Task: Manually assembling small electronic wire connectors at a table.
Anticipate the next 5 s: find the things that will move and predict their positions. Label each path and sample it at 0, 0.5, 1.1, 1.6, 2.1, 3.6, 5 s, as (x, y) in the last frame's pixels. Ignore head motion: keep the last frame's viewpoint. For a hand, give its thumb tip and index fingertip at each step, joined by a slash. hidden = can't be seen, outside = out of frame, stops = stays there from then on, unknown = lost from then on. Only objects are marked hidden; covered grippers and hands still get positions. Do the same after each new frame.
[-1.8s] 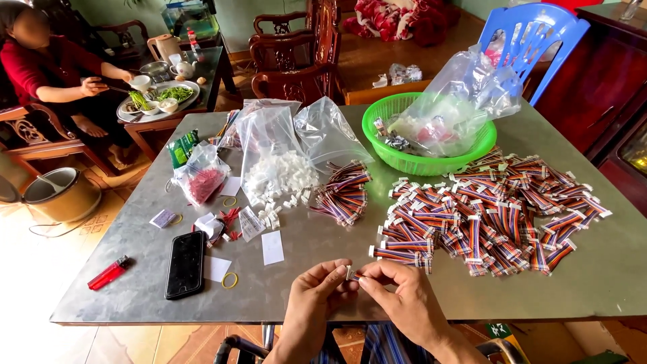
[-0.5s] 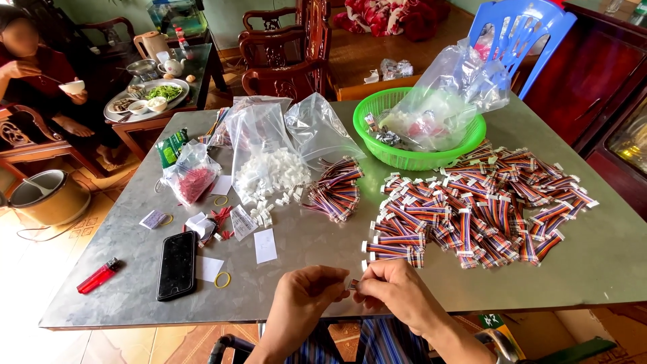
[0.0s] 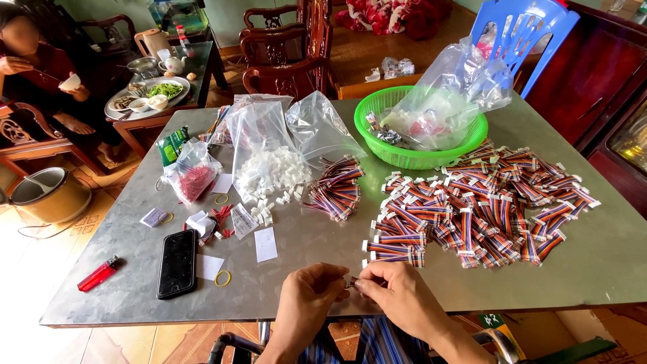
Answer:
multicolored ribbon cable: (356, 283) (353, 284) (355, 284) (357, 282) (351, 279) (389, 258) (415, 262)
white plastic connector housing: (348, 282) (347, 282) (348, 283) (347, 280) (345, 277) (374, 255) hidden
left hand: (344, 281)/(351, 276) (342, 281)/(350, 276) (344, 283)/(350, 276) (343, 282)/(350, 275) (342, 271)/(347, 284) (339, 208)/(327, 220) (357, 288)/(356, 293)
right hand: (357, 283)/(363, 300) (354, 285)/(362, 300) (354, 284)/(357, 301) (352, 288)/(359, 301) (347, 281)/(347, 292) (376, 261)/(387, 259) (351, 271)/(352, 281)

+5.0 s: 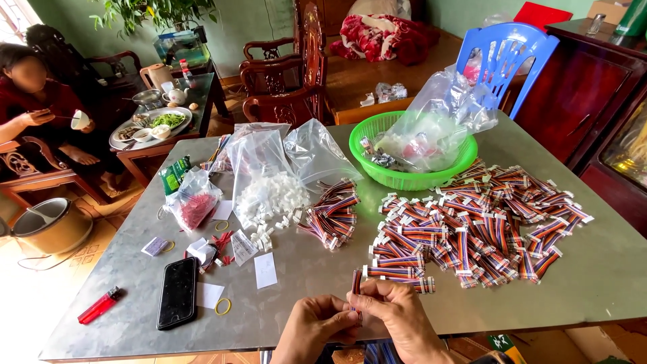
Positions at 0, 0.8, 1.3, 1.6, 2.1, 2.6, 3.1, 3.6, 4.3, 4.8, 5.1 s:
multicolored ribbon cable: (356, 291) (357, 325) (344, 297) (353, 286) (354, 287) (356, 293) (354, 294) (355, 295) (356, 305) stops
white plastic connector housing: hidden hidden hidden hidden hidden (343, 290) (344, 292) (344, 293) (346, 302) stops
left hand: (356, 313)/(356, 318) (353, 304)/(348, 309) (341, 285)/(339, 293) (312, 250)/(307, 238) (292, 233)/(286, 235) (338, 287)/(346, 290) (339, 290)/(345, 284) (340, 291)/(345, 286) (342, 299)/(349, 296) (345, 302)/(350, 297) (344, 304)/(350, 296)
right hand: (350, 296)/(351, 305) (347, 313)/(346, 323) (347, 297)/(344, 301) (354, 287)/(354, 299) (355, 289)/(356, 301) (356, 295)/(354, 304) (354, 297)/(351, 304) (356, 298)/(355, 304) (358, 304)/(364, 319) stops

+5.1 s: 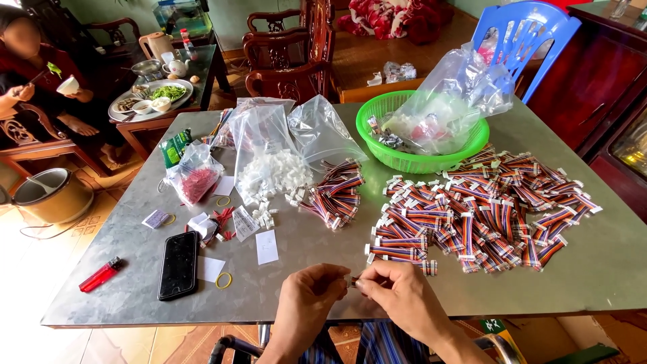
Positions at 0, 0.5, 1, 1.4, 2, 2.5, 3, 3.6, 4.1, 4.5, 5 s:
multicolored ribbon cable: (357, 282) (358, 284) (359, 284) (361, 283) (359, 283) (355, 286) (354, 281) (352, 280) (354, 279) (376, 263) (387, 265)
white plastic connector housing: (348, 280) (348, 282) (348, 281) (349, 281) (347, 281) (344, 284) (343, 279) (348, 277) (354, 265) (357, 257) (371, 261)
left hand: (345, 282)/(351, 275) (344, 282)/(351, 275) (344, 281)/(351, 274) (346, 280)/(351, 273) (343, 281)/(348, 275) (340, 281)/(348, 277) (338, 272)/(349, 274) (347, 277)/(349, 289) (345, 275)/(347, 290) (342, 244)/(343, 255) (307, 199)/(305, 206)
right hand: (359, 283)/(361, 296) (355, 288)/(360, 303) (354, 290)/(363, 301) (355, 287)/(363, 298) (352, 286)/(356, 298) (352, 288)/(356, 300) (350, 283)/(353, 297) (351, 280)/(349, 292) (346, 283)/(345, 296) (359, 267)/(364, 277) (373, 267)/(380, 262)

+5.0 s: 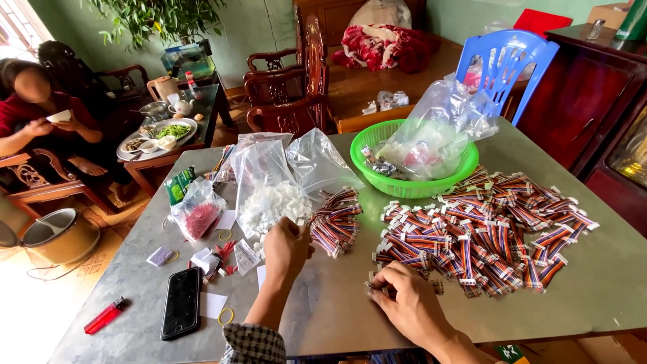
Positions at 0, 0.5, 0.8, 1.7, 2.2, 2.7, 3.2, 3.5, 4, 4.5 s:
multicolored ribbon cable: (312, 221) (301, 261) (340, 284) (352, 302) (355, 311) (356, 335) (360, 337) (362, 337) (347, 301) (345, 305)
left hand: (303, 229)/(301, 237) (292, 274)/(287, 274) (332, 302)/(328, 305) (350, 324)/(328, 310) (355, 334)/(336, 316) (350, 312)/(345, 314) (353, 312)/(352, 316) (353, 312)/(350, 317) (339, 294)/(332, 287) (297, 263)/(298, 262)
right hand: (370, 294)/(378, 289) (366, 300)/(375, 294) (345, 295)/(346, 307) (347, 311)/(345, 309) (347, 307)/(348, 314) (345, 320)/(344, 330) (349, 324)/(356, 337) (354, 323)/(366, 334) (348, 304)/(348, 315) (347, 309)/(348, 322)

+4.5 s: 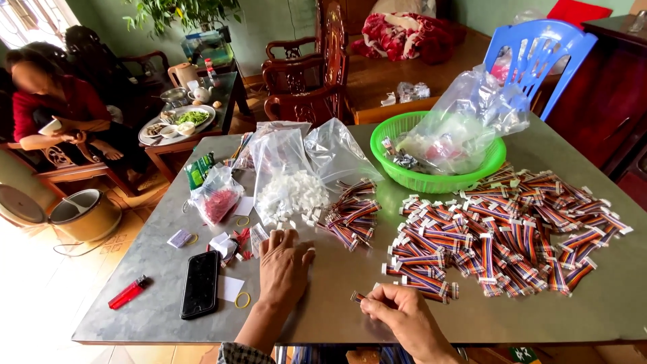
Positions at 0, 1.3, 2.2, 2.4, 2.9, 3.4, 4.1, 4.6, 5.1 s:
multicolored ribbon cable: (362, 298) (369, 298) (375, 310) (377, 311) (375, 308) (374, 306) (375, 305) (370, 303) (370, 304)
white plastic connector housing: hidden (360, 293) (366, 307) (368, 308) (365, 305) (364, 303) (365, 303) (366, 299) (373, 289)
left hand: (314, 253)/(314, 252) (355, 291)/(361, 286) (361, 308)/(366, 298) (367, 310)/(369, 299) (361, 307)/(366, 299) (360, 304)/(366, 297) (361, 302)/(367, 297) (360, 298)/(361, 314) (359, 296)/(362, 310)
right hand: (363, 302)/(365, 315) (374, 299)/(373, 310) (376, 309)/(378, 324) (376, 308)/(376, 319) (377, 306)/(380, 321) (375, 312)/(380, 323) (370, 307)/(372, 321) (365, 306)/(364, 317) (365, 310)/(367, 322)

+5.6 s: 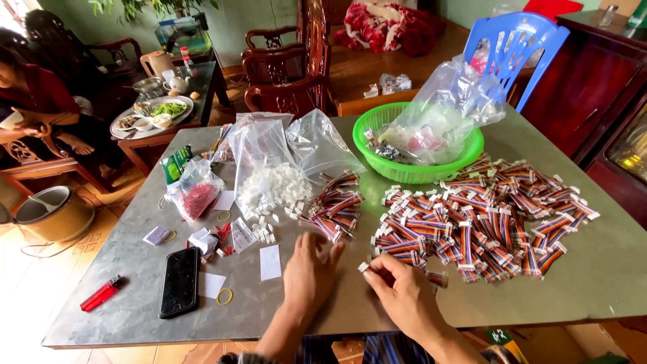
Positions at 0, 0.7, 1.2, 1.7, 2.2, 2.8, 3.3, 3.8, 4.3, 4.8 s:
multicolored ribbon cable: hidden (301, 230) (307, 265) (347, 289) (356, 305) (360, 319) (349, 286) (346, 290) (352, 286) (351, 293)
left hand: (341, 244)/(324, 244) (277, 243)/(284, 253) (311, 282)/(306, 263) (348, 308)/(332, 262) (348, 324)/(347, 280) (353, 296)/(349, 301) (326, 266)/(324, 256) (281, 221)/(281, 232) (334, 280)/(341, 273) (336, 285)/(344, 279)
right hand: (365, 274)/(375, 285) (379, 277)/(388, 279) (355, 283)/(358, 288) (342, 300)/(341, 302) (347, 296)/(346, 298) (345, 307)/(348, 316) (349, 289)/(352, 300) (347, 292)/(350, 304) (355, 290)/(351, 295) (353, 294)/(353, 303)

